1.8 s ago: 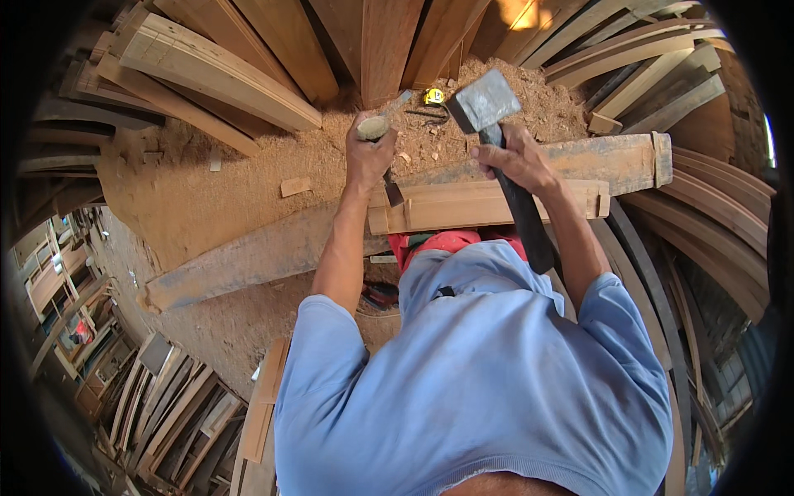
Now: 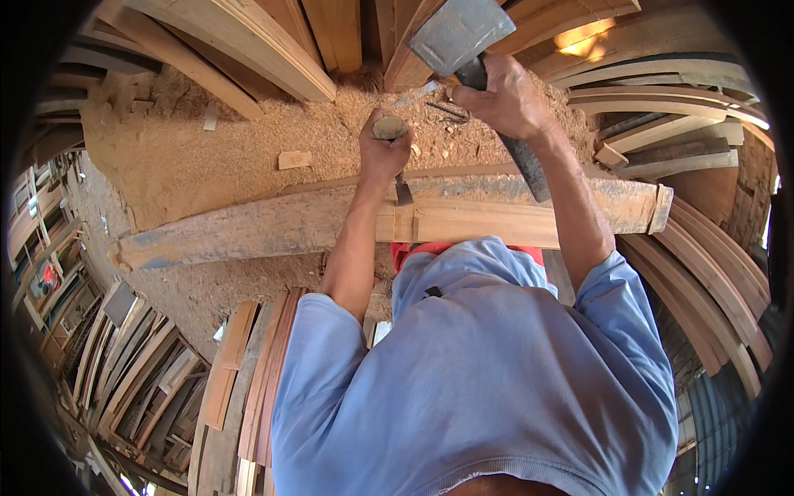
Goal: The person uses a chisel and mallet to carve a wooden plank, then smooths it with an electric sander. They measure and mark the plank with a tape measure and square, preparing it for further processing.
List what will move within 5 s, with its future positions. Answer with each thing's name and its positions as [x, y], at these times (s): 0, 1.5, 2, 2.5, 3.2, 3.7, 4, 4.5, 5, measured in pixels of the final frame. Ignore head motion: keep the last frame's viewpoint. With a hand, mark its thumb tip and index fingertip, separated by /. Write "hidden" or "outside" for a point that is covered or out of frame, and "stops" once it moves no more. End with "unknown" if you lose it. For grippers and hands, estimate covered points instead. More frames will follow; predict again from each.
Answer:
wood chisel: [396, 159] [404, 181] [477, 193] [416, 166] [328, 114] stops
dark square-headed mallet: [486, 97] [460, 105] [507, 204] [496, 187] [357, 132] stops
notched wooden plank: [478, 222] [478, 222] [478, 222] [478, 222] [486, 220] [486, 211] [484, 218] [435, 193] [320, 203]
left hand: [411, 124]/[400, 128] [418, 153]/[411, 144] [490, 203]/[490, 185] [440, 188]/[443, 178] [403, 223]/[368, 192] [367, 226]/[354, 227] [414, 242]/[387, 257] [384, 234]/[361, 234] [362, 230]/[351, 228]
right hand: [458, 91]/[470, 77] [434, 112]/[446, 106] [485, 186]/[484, 189] [483, 174]/[482, 178] [583, 173]/[588, 177] [590, 211]/[596, 207] [583, 202]/[590, 195] [556, 174]/[552, 175] [451, 210]/[454, 204]

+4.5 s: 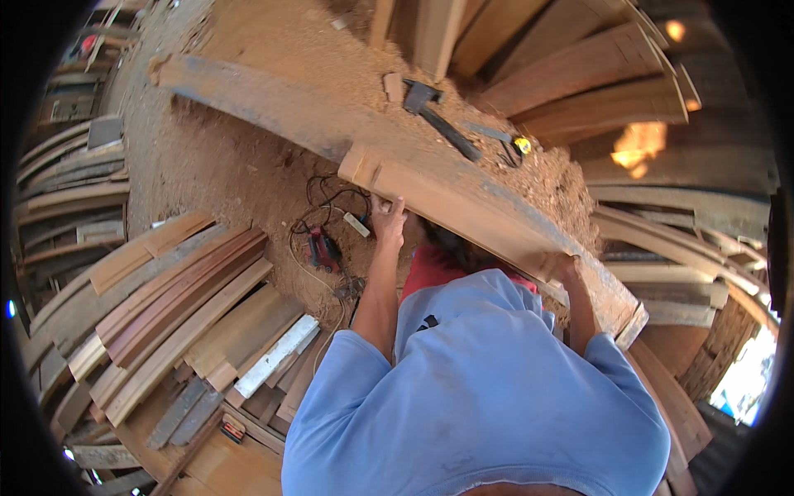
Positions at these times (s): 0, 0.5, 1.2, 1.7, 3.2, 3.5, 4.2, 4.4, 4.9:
notched wooden plank: [453, 207] [358, 145] [351, 145] [335, 153] [308, 137] [255, 105] [252, 100] [252, 100] [247, 111]
left hand: [403, 197]/[377, 191] [386, 183]/[371, 182] [395, 189]/[378, 191] [364, 219]/[342, 211] [348, 181]/[344, 173] [302, 167]/[293, 160] [362, 278]/[365, 278] [340, 219]/[335, 219] [300, 154]/[303, 164]
right hand: [555, 253]/[550, 254] [467, 217]/[471, 215] [466, 216]/[470, 213] [471, 194]/[471, 187] [362, 176]/[373, 172] [302, 123]/[316, 101] [334, 146]/[340, 116] [322, 130]/[334, 106] [315, 150]/[321, 140]

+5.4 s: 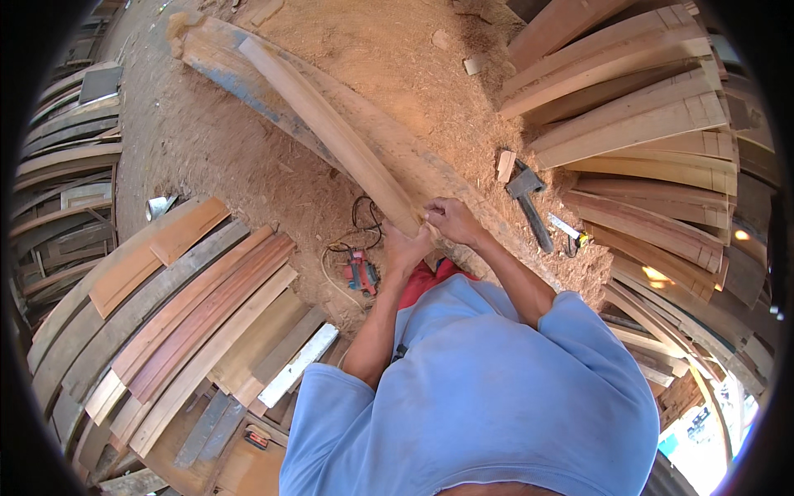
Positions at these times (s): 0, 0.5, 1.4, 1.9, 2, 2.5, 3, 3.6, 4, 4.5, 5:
notched wooden plank: [337, 134] [335, 133] [341, 139] [340, 140] [342, 139] [330, 150] [333, 158] [334, 153] [316, 113] [309, 111] [309, 111]
left hand: [426, 223]/[397, 215] [427, 225]/[399, 214] [430, 240]/[414, 222] [428, 241]/[409, 224] [430, 242]/[409, 223] [395, 239]/[379, 224] [383, 233]/[387, 227] [384, 226]/[385, 219] [369, 184]/[366, 177] [438, 332]/[448, 329] [463, 345]/[470, 348]
right hand: [425, 216]/[427, 206] [420, 216]/[431, 206] [443, 226]/[427, 220] [429, 228]/[413, 221] [437, 228]/[423, 222] [470, 221]/[464, 217] [469, 220]/[466, 217] [469, 214]/[470, 213] [466, 219]/[470, 218] [409, 286]/[411, 281] [369, 264]/[364, 260]

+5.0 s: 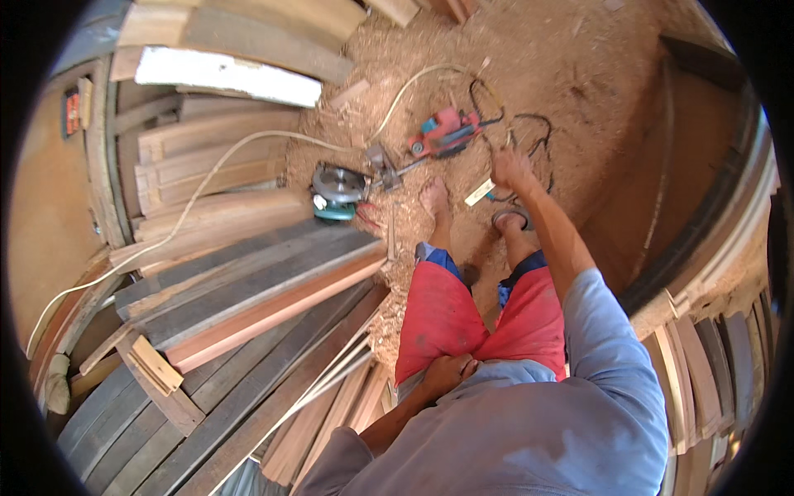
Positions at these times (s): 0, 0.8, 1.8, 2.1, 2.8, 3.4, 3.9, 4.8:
notched wooden plank: [742, 223] [742, 223] [742, 223] [752, 208] hidden hidden hidden hidden
red electric planer: [444, 133] [477, 189] [694, 370] [685, 364] [698, 340] [740, 306] [752, 262] hidden
left hand: [477, 364]/[468, 366] [474, 365]/[464, 366] [662, 297]/[697, 261] [689, 269]/[720, 233] [730, 190]/[748, 155] [736, 176]/[751, 140] [716, 100]/[705, 81] [674, 129]/[663, 124]
right hand: [497, 164]/[495, 150] [479, 187]/[490, 187] [680, 377]/[681, 366] [674, 373]/[673, 363] [685, 359]/[683, 351] [736, 324]/[727, 305] [750, 286]/[729, 271] unknown

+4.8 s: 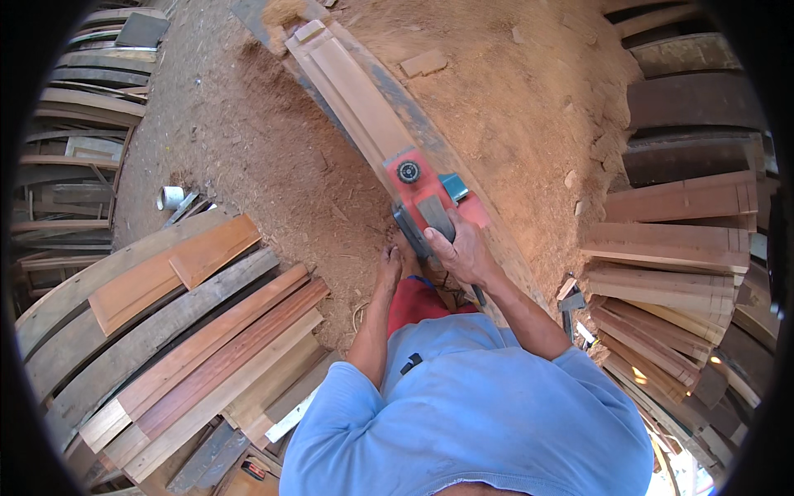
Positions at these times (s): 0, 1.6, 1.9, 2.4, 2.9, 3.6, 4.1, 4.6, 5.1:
notched wooden plank: [370, 120] [370, 120] [370, 120] [370, 120] [370, 120] [370, 120] [377, 127] [373, 129] [365, 141]
red electric planer: [429, 206] [368, 112] [353, 92] [339, 74] [335, 66] [376, 89] [543, 259] [536, 270] [527, 255]
left hand: [395, 246]/[396, 243] [386, 177]/[387, 178] [392, 186]/[383, 179] [391, 184]/[385, 182] [391, 177]/[383, 175] [387, 170]/[380, 172] [422, 151]/[367, 152] [408, 166]/[370, 146] [384, 184]/[344, 167]
right hand: [426, 232]/[443, 227] [359, 121]/[381, 126] [344, 93]/[362, 95] [329, 71]/[348, 77] [321, 60]/[342, 67] [382, 66]/[383, 81] [554, 251]/[547, 261] [548, 267]/[540, 272] [537, 260]/[528, 264]

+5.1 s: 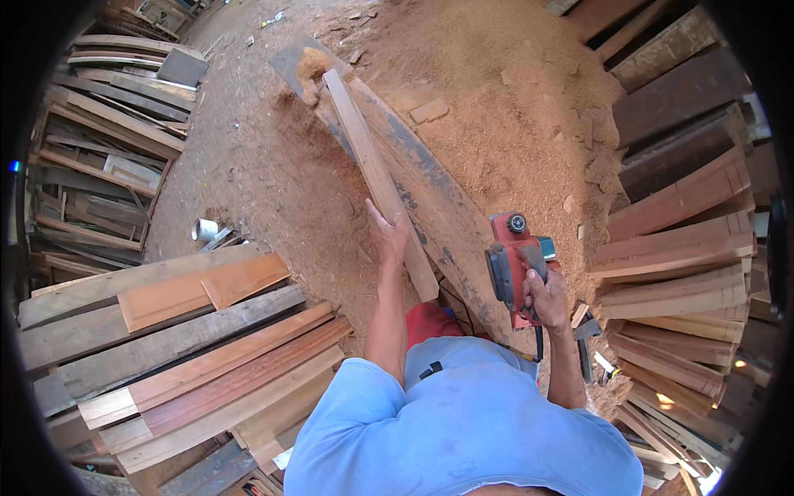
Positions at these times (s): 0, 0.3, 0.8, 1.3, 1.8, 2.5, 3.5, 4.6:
notched wooden plank: [380, 184] [380, 173] [387, 152] [387, 152] [387, 152] [387, 152] [387, 152] [370, 146]
red electric planer: [520, 267] [515, 269] [461, 267] [422, 219] [382, 169] [347, 125] [304, 69] [528, 270]
left hand: [395, 218]/[360, 204] [412, 202]/[371, 192] [384, 185]/[366, 172] [402, 284]/[395, 280] [402, 276]/[396, 272] [365, 178]/[364, 180] [372, 175]/[361, 175] [418, 186]/[373, 180]
right hand: [529, 269]/[523, 276] [523, 271]/[519, 279] [471, 291]/[474, 285] [422, 231]/[439, 238] [378, 166]/[396, 176] [339, 112]/[357, 127] [288, 55]/[305, 70] [544, 255]/[534, 267]

